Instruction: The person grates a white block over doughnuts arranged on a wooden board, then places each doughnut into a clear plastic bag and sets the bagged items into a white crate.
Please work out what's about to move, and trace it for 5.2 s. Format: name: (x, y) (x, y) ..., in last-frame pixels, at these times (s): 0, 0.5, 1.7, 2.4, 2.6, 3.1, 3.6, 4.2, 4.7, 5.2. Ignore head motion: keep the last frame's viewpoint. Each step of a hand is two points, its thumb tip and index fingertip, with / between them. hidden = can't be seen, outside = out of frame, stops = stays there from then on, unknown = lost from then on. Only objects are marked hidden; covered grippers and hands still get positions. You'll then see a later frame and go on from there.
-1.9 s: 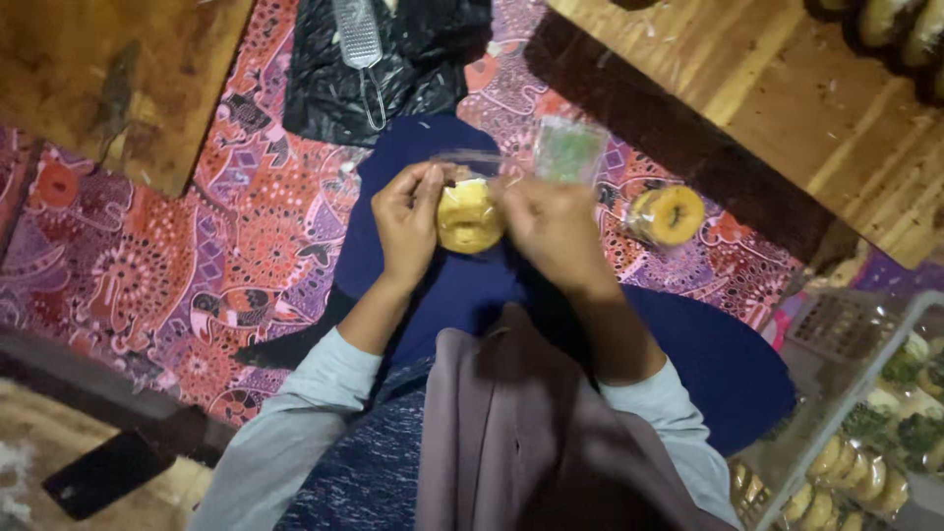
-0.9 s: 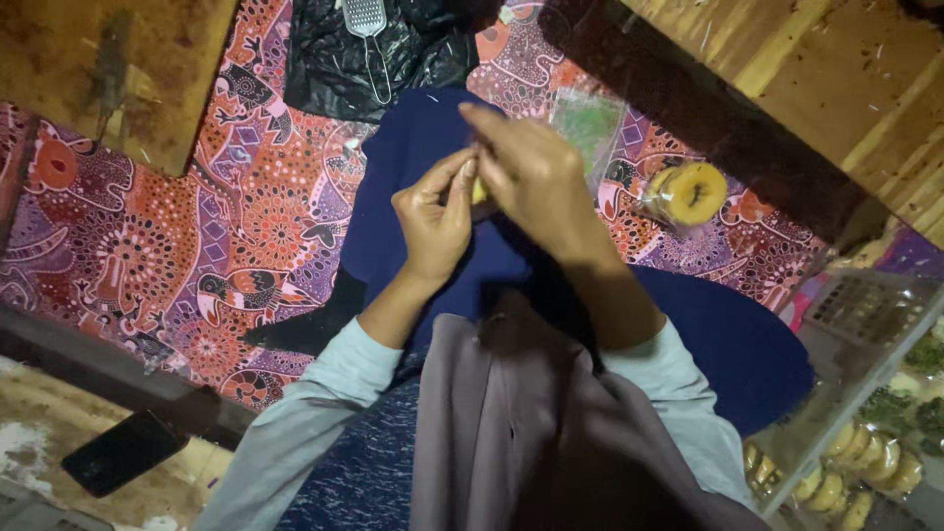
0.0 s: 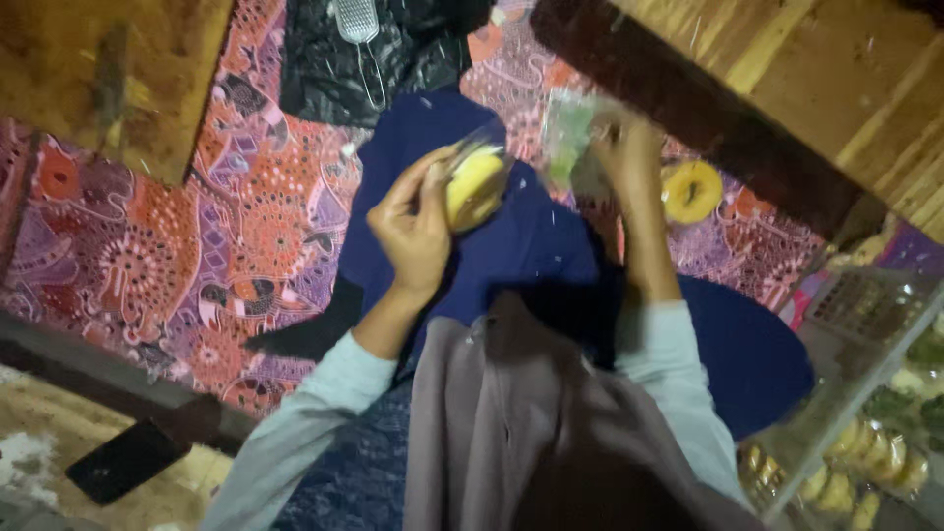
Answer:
bagged doughnut: (475, 187) (466, 206) (692, 182) (705, 282) (769, 337) (914, 459) (911, 457) outside outside outside
bagged doughnut: (690, 192) (690, 192) hidden (738, 273) (801, 340) (935, 482) (897, 448) (893, 411) stops
bagged doughnut: (664, 186) (664, 186) hidden (754, 253) (750, 296) (931, 498) (868, 435) (855, 396) stops
left hand: (450, 168)/(459, 153) (420, 151)/(445, 162) (608, 106)/(611, 111) (717, 183)/(741, 229) (780, 233)/(791, 263) (773, 278)/(758, 275) (488, 54)/(465, 43) (500, 63)/(476, 55) (455, 61)/(434, 59) (487, 100)/(478, 85)
right hand: (563, 130)/(567, 98) (498, 159)/(483, 157) (710, 177)/(714, 170) (767, 298)/(802, 283) (808, 365)/(863, 340) (917, 468)/(919, 442) (909, 449)/(918, 431) outside (921, 457)/(908, 459) (845, 402)/(846, 359)

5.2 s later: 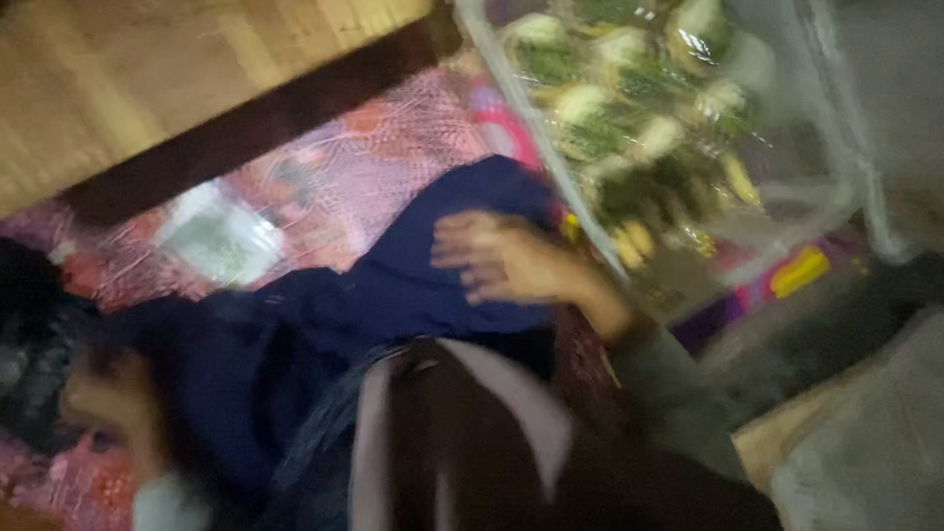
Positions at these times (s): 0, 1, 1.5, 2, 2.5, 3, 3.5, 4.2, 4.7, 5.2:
clear plastic bag with green print: hidden (233, 216) (213, 229) (173, 224) (99, 252) (14, 257) outside outside outside (5, 317)
left hand: (121, 349)/(103, 350) (201, 225)/(189, 211) (161, 245)/(128, 240) (130, 253)/(125, 244) outside outside outside outside (5, 294)/outside (23, 397)/outside
right hand: (517, 268)/(483, 238) (414, 207)/(400, 169) (183, 221)/(184, 208) (160, 176)/(146, 158) (109, 258)/(88, 238) outside outside/(34, 31) outside outside (35, 336)/outside

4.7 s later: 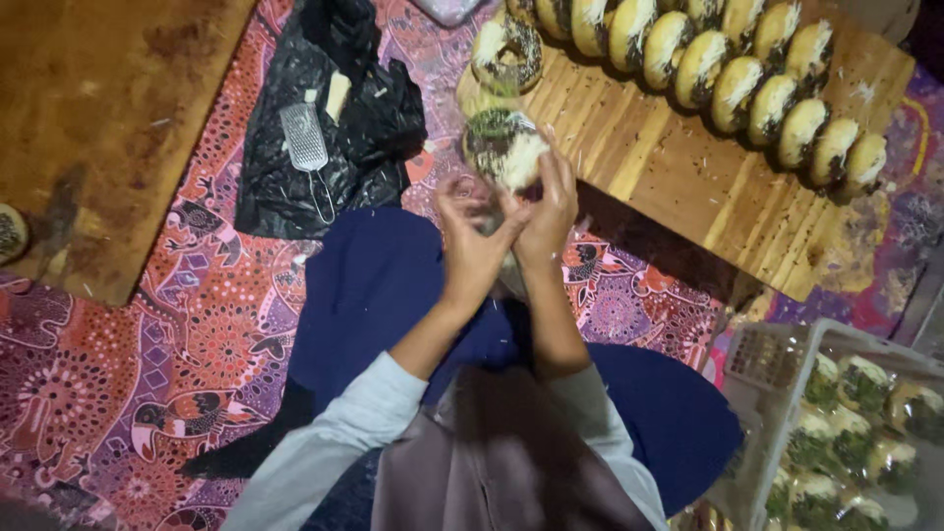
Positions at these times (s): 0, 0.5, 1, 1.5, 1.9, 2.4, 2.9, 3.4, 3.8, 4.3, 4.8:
doughnut with cheese and chocolate sprinkles: (504, 148) (457, 208) (396, 314) (448, 268) (435, 284) (415, 310) (413, 309) (437, 286) (460, 292) (466, 302) (576, 269)
clear plastic bag with green print: (499, 152) (456, 196) (411, 286) (462, 251) (446, 262) (417, 281) (414, 287) (429, 269) (434, 277) (429, 289) (557, 266)
left hand: (518, 209)/(479, 176) (480, 279)/(477, 237) (389, 254)/(393, 241) (401, 259)/(404, 251) (442, 275)/(447, 250) (384, 260)/(397, 254) (398, 268)/(403, 260) (417, 277)/(402, 254) (398, 269)/(406, 279) (403, 302)/(401, 318) (517, 258)/(515, 240)
right hand: (499, 179)/(538, 142) (483, 237)/(491, 195) (414, 281)/(414, 273) (469, 232)/(462, 201) (465, 270)/(454, 246) (461, 279)/(463, 267) (415, 269)/(402, 236) (457, 281)/(449, 250) (472, 251)/(468, 257) (477, 274)/(484, 288) (580, 258)/(586, 252)

